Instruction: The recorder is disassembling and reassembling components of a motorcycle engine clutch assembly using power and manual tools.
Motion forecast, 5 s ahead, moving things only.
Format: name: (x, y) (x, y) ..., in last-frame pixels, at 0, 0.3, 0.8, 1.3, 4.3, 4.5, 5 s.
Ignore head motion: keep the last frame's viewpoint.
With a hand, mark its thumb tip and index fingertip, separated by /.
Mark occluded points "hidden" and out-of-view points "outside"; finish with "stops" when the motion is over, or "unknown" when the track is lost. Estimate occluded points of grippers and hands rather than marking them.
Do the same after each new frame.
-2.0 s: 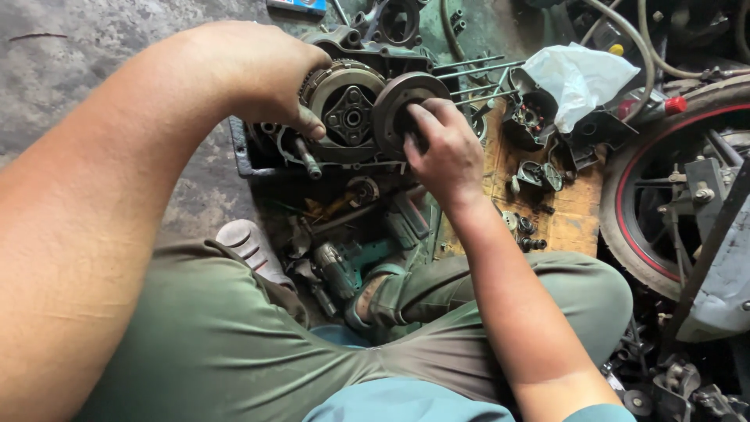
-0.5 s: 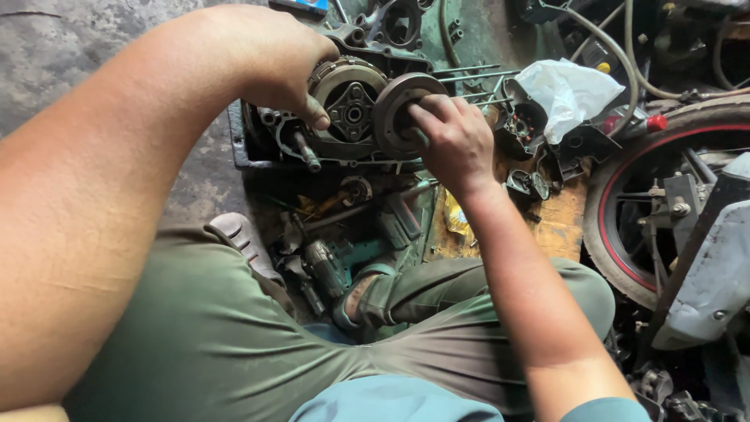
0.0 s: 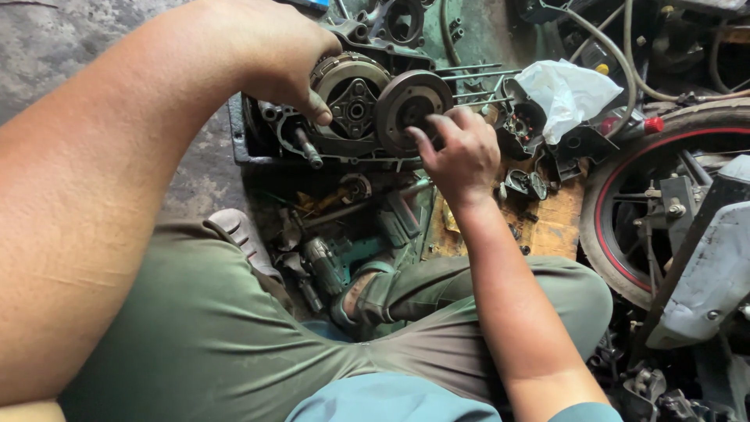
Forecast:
teal cordless impact wrench: (345, 254) (345, 254) (345, 254) (345, 254) (463, 225) (444, 228) (413, 214)
silver socket with extension bar: (309, 294) (309, 294) (309, 294) (309, 294) (309, 294) (309, 294) (304, 271)
round steel clutch drum: (415, 111) (414, 110) (415, 109) (419, 109) hidden hidden (420, 94)
left hand: (321, 126)/(322, 72) (320, 126)/(318, 78) (321, 127)/(321, 76) (320, 127)/(319, 75) (393, 198)/(397, 170) (377, 250)/(378, 230) (297, 259)/(290, 257)
right hand: (410, 131)/(430, 113) (410, 132)/(427, 118) (405, 135)/(431, 113) (406, 137)/(427, 109) (465, 244)/(452, 216) (453, 241)/(434, 214) (415, 237)/(397, 201)

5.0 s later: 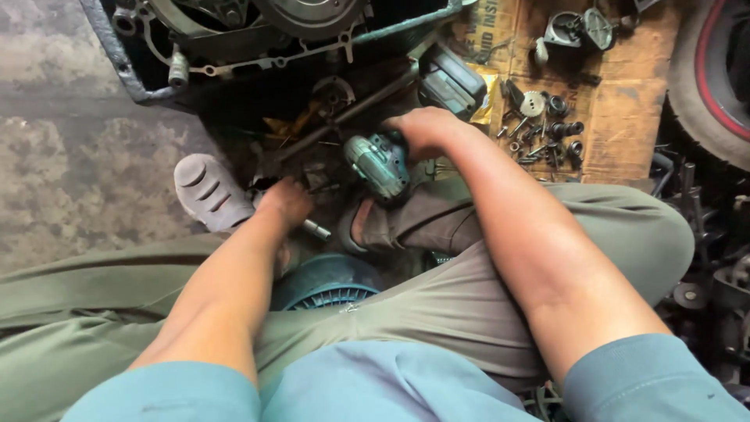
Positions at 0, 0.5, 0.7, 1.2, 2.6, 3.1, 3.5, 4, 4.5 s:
teal cordless impact wrench: (398, 147) (380, 147) (375, 146) (370, 174) (370, 174) (370, 174) (370, 174) (364, 151) (447, 153)
silver socket with extension bar: (309, 226) (308, 236) (311, 229) (282, 207) (356, 122) (361, 181) outside outside (267, 147)
left hand: (298, 216)/(293, 215) (297, 222)/(293, 217) (297, 225)/(292, 214) (279, 235)/(263, 220) (321, 213)/(334, 187) (343, 255)/(367, 182) (49, 26)/(70, 25) outside (285, 177)/(299, 155)
right hand: (411, 172)/(384, 132) (404, 149)/(385, 133) (378, 157)/(366, 128) (423, 184)/(412, 140) (415, 77)/(385, 38) (389, 101)/(350, 130) (365, 167)/(371, 146) (398, 158)/(380, 126) (459, 189)/(440, 125)

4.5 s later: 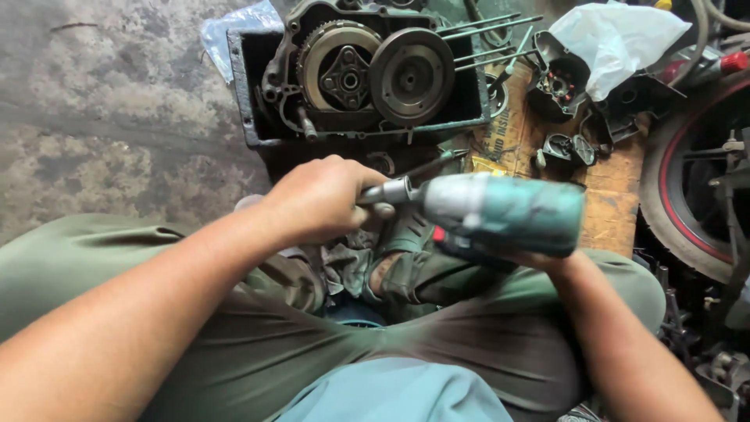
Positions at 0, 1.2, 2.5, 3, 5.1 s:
teal cordless impact wrench: (498, 217) (573, 246) (553, 211) (554, 214) hidden
silver socket with extension bar: (377, 193) (439, 128) (435, 112) (442, 131) hidden
left hand: (377, 217)/(386, 203) (499, 164)/(505, 164) (489, 157)/(499, 143) (458, 86)/(439, 74) (465, 73)/(445, 57)
right hand: (485, 249)/(478, 198) (516, 272)/(556, 213) (558, 224)/(558, 146) (550, 226)/(536, 166) unknown

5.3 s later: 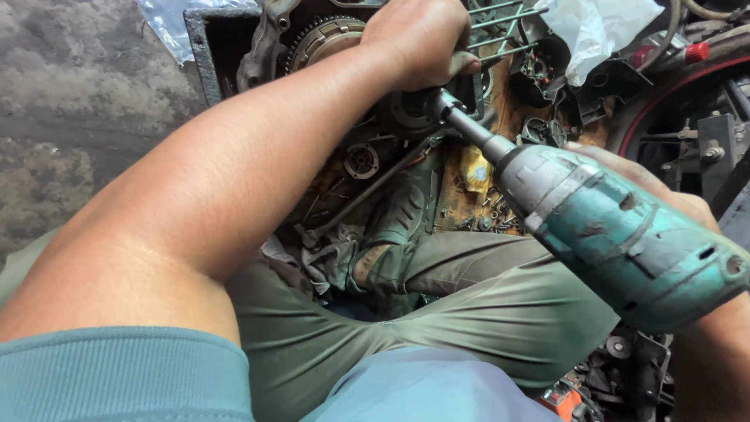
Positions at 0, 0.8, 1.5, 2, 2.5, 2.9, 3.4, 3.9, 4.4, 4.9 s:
teal cordless impact wrench: (621, 237) (566, 259) (563, 211) (550, 224) (539, 235) (531, 243) (540, 269) (546, 268) (543, 267) (551, 274)
silver socket with extension bar: (465, 125) (547, 135) (532, 75) (520, 86) (508, 97) (499, 104) (477, 118) (466, 109) (478, 108) (497, 114)
black battery pack with red latch: hidden (514, 145) (514, 145) (479, 142) (634, 108) (672, 196) (635, 166) (555, 189) (598, 229) (639, 231)
left hand: (478, 68)/(458, 50) (495, 60)/(473, 42) (475, 140)/(513, 165) unknown
right hand: (680, 229)/(681, 165) (576, 246)/(581, 170) unknown

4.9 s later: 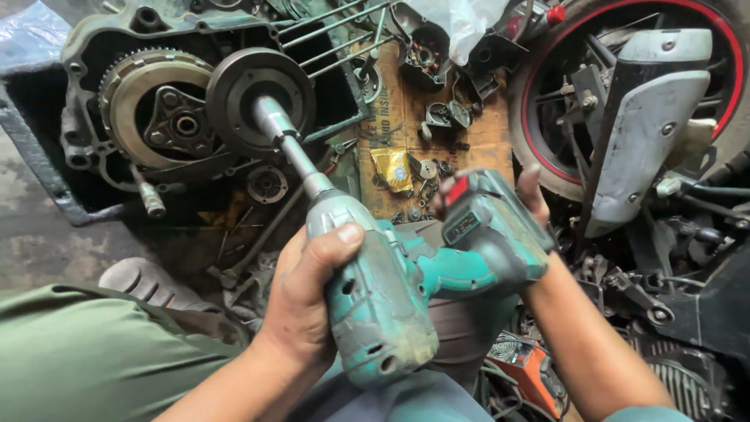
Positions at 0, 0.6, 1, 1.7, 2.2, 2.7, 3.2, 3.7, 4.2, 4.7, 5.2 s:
teal cordless impact wrench: (393, 281) (402, 268) (415, 223) (404, 173) (280, 244) (283, 246) (233, 257) (308, 231) (448, 129) (472, 159) (469, 111)
silver socket with extension bar: (289, 145) (289, 151) (287, 136) (258, 124) (256, 120) (273, 118) (269, 115) (282, 110) (311, 92) (330, 104) (313, 106)
black battery pack with red latch: (498, 205) (460, 230) (319, 314) outside outside (307, 408) (315, 376) (332, 399) outside (337, 402) hidden
left hand: (349, 233)/(368, 234) (358, 222)/(379, 219) (330, 270)/(386, 212) (443, 202)/(409, 168) (338, 279)/(323, 267) (343, 356)/(336, 297) (326, 360)/(327, 310) (346, 350)/(332, 301) (404, 278)/(387, 234) (381, 262)/(364, 237) (427, 199)/(452, 210)
right hand: (544, 164)/(460, 172) (574, 162)/(486, 153) (517, 151)/(473, 148) (418, 254)/(404, 223) (345, 318)/(310, 313) (337, 318)/(286, 290) (333, 303)/(299, 265) (303, 293)/(276, 246) (462, 164)/(397, 143) (462, 207)/(404, 172) (464, 185)/(436, 157)

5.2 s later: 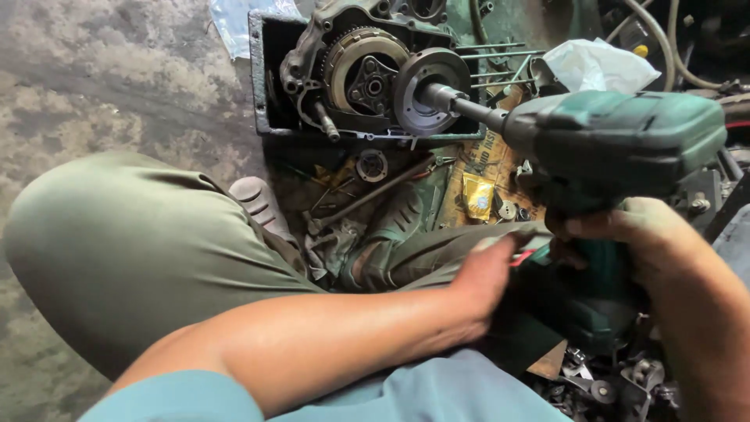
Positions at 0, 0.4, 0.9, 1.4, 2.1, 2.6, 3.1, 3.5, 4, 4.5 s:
teal cordless impact wrench: (609, 164) (556, 226) (609, 226) (610, 200) (640, 188) (644, 182) (637, 182) (655, 167) (659, 158) (658, 150)
silver socket with extension bar: (464, 107) (454, 132) (477, 145) (473, 134) (489, 129) (490, 129) (492, 129) (499, 123) stops
black battery pack with red latch: (562, 314) (709, 166) (736, 21) outside outside outside outside outside outside outside
round steel clutch drum: (432, 91) (432, 91) (432, 91) (432, 91) (445, 99) (446, 99) (455, 101) stops
motorcycle engine crankcase with clutch: (369, 73) (369, 73) (369, 73) (369, 73) (363, 62) (361, 65) (372, 59) (378, 52) stops
left hand: (519, 230)/(533, 252) (594, 201)/(590, 181) (509, 173)/(517, 177) (474, 38)/(451, 30) (485, 78)/(458, 70) (490, 78)/(460, 73) (492, 78)/(462, 75) stops
right hand: (577, 227)/(551, 195) (571, 258)/(541, 185) (682, 208)/(597, 156) (671, 172)/(580, 131) (687, 154)/(606, 119) (687, 133)/(600, 109) (677, 127)/(599, 112) (669, 108)/(648, 88) (657, 98)/(648, 75) (654, 103)/(633, 85)

